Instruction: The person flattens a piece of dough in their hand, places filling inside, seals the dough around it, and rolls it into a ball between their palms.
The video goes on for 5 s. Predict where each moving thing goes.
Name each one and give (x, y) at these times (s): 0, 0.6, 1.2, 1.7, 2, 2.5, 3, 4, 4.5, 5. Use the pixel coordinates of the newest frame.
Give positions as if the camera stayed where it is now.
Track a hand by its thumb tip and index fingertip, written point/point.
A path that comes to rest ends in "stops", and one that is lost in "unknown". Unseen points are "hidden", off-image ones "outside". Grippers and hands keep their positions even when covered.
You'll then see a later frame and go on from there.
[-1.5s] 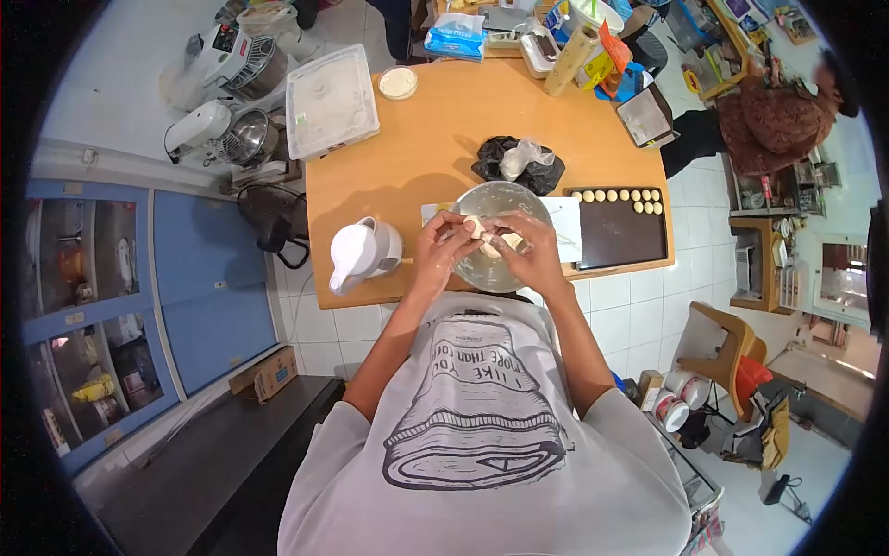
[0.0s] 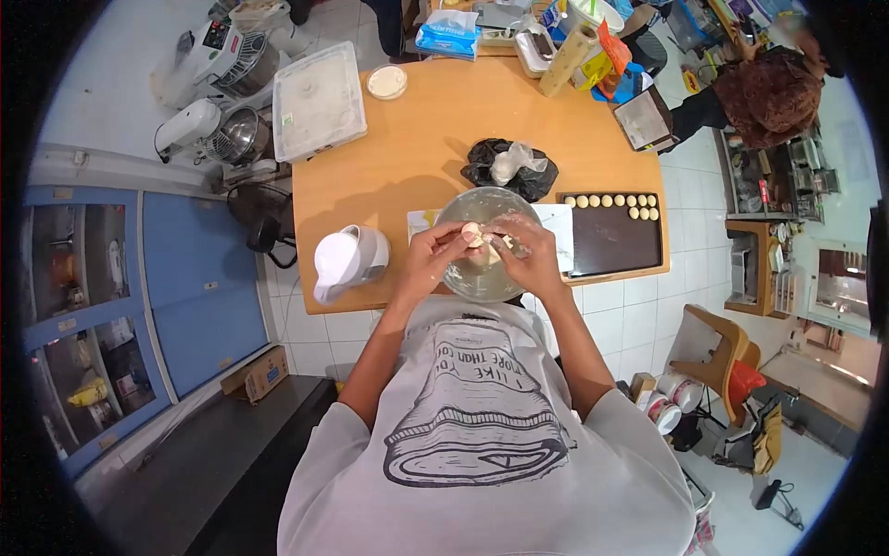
small pale dough ball: (472, 234) (482, 242) (499, 248) (504, 254) (507, 251) (511, 256) (515, 258) (515, 261) (514, 251) (504, 255)
left hand: (469, 238)/(475, 227) (478, 241)/(486, 235) (486, 237)/(505, 245) (490, 239)/(512, 251) (493, 242)/(512, 246) (495, 242)/(515, 250) (505, 252)/(516, 247) (501, 247)/(518, 254) (504, 247)/(515, 236) (505, 255)/(513, 241)
right hand: (492, 240)/(488, 228) (509, 250)/(499, 232) (517, 250)/(512, 234) (524, 256)/(518, 242) (525, 255)/(520, 241) (530, 262)/(526, 247) (536, 265)/(531, 245) (539, 265)/(531, 249) (540, 258)/(537, 237) (545, 266)/(539, 241)

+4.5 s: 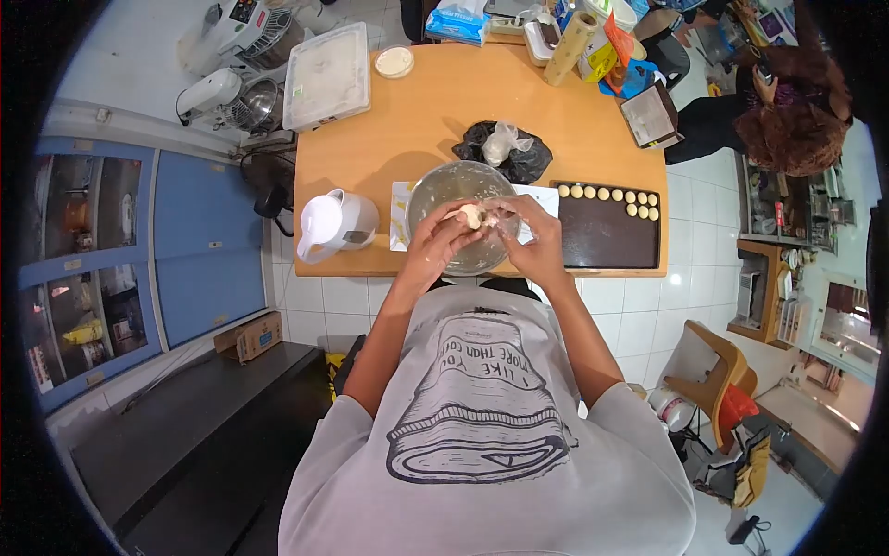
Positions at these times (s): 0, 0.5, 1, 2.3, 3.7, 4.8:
small pale dough ball: (471, 215) (466, 222) (477, 224) (476, 241) stops
left hand: (460, 211)/(477, 203) (465, 221)/(478, 210) (471, 227)/(479, 205) (468, 233)/(484, 230) (473, 227)/(487, 224) (482, 234)/(489, 221)
right hand: (497, 225)/(493, 202) (504, 236)/(498, 208) (490, 238)/(487, 213) (498, 246)/(491, 229) (497, 242)/(496, 227) (503, 248)/(496, 225)

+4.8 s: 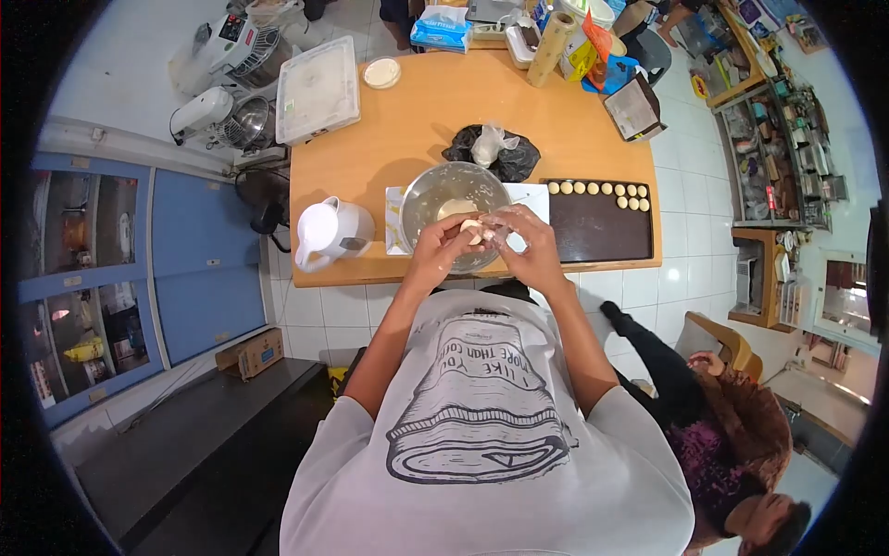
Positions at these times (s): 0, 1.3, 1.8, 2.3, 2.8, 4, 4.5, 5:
left hand: (474, 228)/(481, 216) (394, 165)/(442, 143) (368, 185)/(415, 165) (364, 156)/(425, 140) (378, 151)/(437, 123) (418, 183)/(432, 136) (400, 190)/(422, 137) (404, 194)/(420, 150)
right hand: (496, 240)/(487, 217) (425, 173)/(443, 131) (343, 224)/(351, 168) (374, 200)/(381, 142) (419, 178)/(421, 124) (416, 205)/(390, 146) (413, 212)/(385, 157) (414, 224)/(386, 167)

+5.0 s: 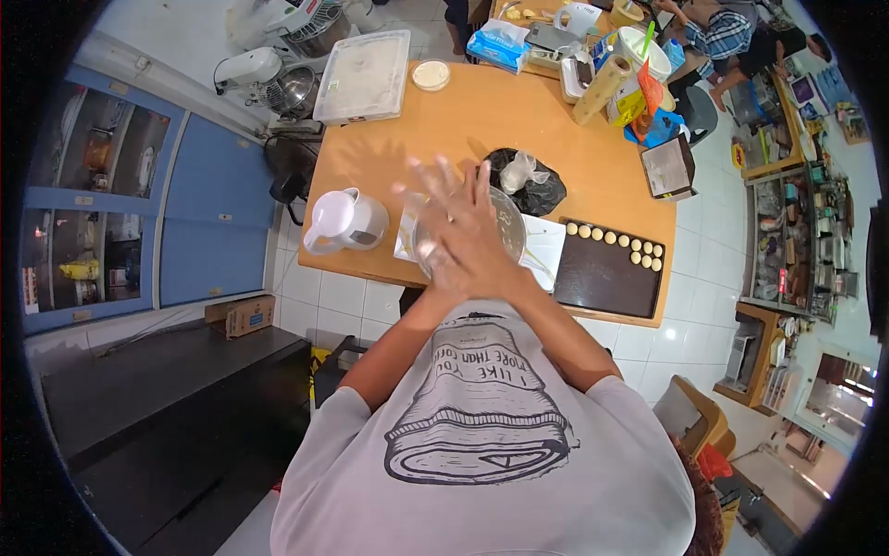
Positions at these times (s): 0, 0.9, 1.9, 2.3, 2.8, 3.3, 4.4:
left hand: (422, 209)/(448, 167) (390, 186)/(453, 156) (395, 191)/(463, 166) (410, 196)/(459, 165) (414, 204)/(456, 168) (398, 197)/(445, 162) (398, 201)/(452, 163)
right hand: (424, 243)/(410, 181) (451, 249)/(447, 219) (459, 258)/(445, 222) (445, 209)/(463, 163) (423, 247)/(408, 193) unknown

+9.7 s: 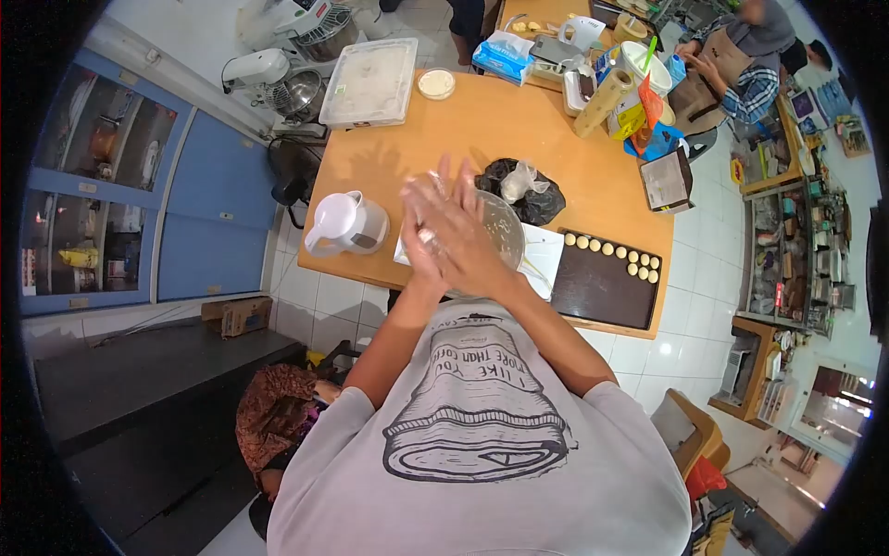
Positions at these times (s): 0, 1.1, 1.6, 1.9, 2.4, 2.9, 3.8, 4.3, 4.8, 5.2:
left hand: (407, 191)/(451, 159) (397, 195)/(445, 159) (409, 208)/(453, 168) (402, 208)/(455, 171) (397, 195)/(453, 167) (394, 193)/(455, 168) (390, 204)/(447, 166) (372, 196)/(431, 167) (366, 193)/(416, 167) (356, 193)/(413, 166)
right hand: (429, 237)/(417, 187) (413, 226)/(415, 186) (425, 233)/(408, 185) (424, 237)/(408, 192) (454, 221)/(451, 173) (453, 266)/(434, 239) (413, 249)/(397, 206) (409, 244)/(392, 201) (390, 227)/(376, 184) (381, 243)/(369, 200)

